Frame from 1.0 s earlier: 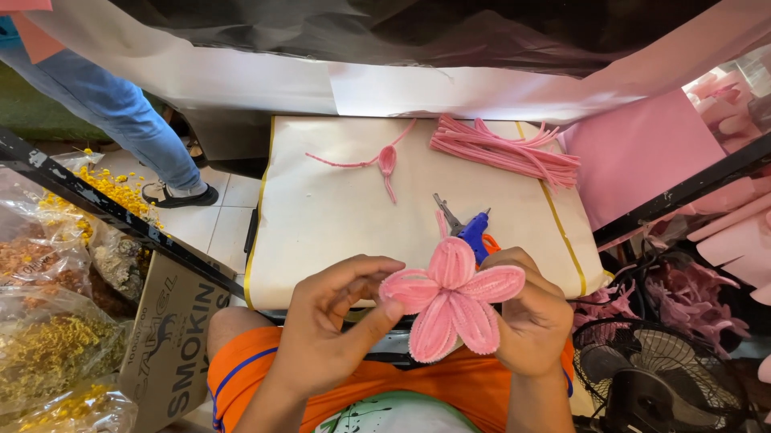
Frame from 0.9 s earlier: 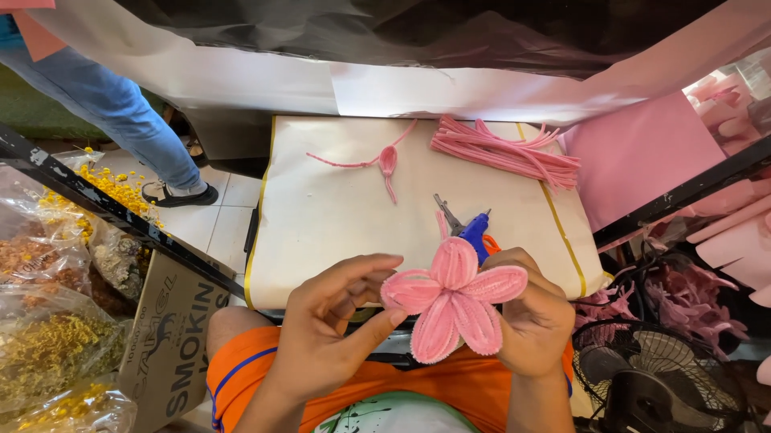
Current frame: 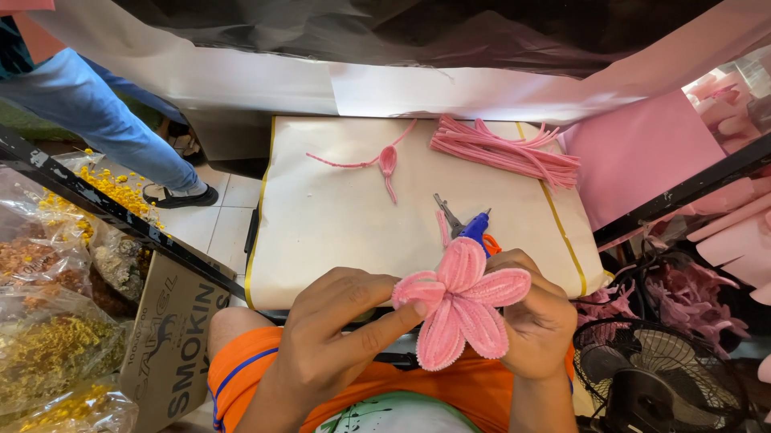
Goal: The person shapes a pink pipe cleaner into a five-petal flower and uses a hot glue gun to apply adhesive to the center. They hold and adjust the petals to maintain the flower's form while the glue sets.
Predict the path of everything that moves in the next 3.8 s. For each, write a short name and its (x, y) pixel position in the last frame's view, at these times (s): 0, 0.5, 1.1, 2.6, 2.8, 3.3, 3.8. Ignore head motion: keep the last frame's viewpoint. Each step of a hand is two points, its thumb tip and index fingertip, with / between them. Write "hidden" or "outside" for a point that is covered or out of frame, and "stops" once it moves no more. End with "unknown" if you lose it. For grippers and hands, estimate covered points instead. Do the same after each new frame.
pink pipe cleaner flower: (458, 300) (458, 296) (438, 313) (461, 299) (464, 302) (465, 299) (461, 306)
left hand: (391, 316)/(421, 306) (397, 307)/(414, 300) (394, 293)/(401, 286) (430, 295)/(439, 293) (431, 297)/(441, 294) (444, 303)/(444, 291) (468, 324)/(476, 304)
right hand: (467, 308)/(477, 297) (469, 305)/(474, 293) (462, 308)/(460, 303) (462, 309)/(474, 298) stops

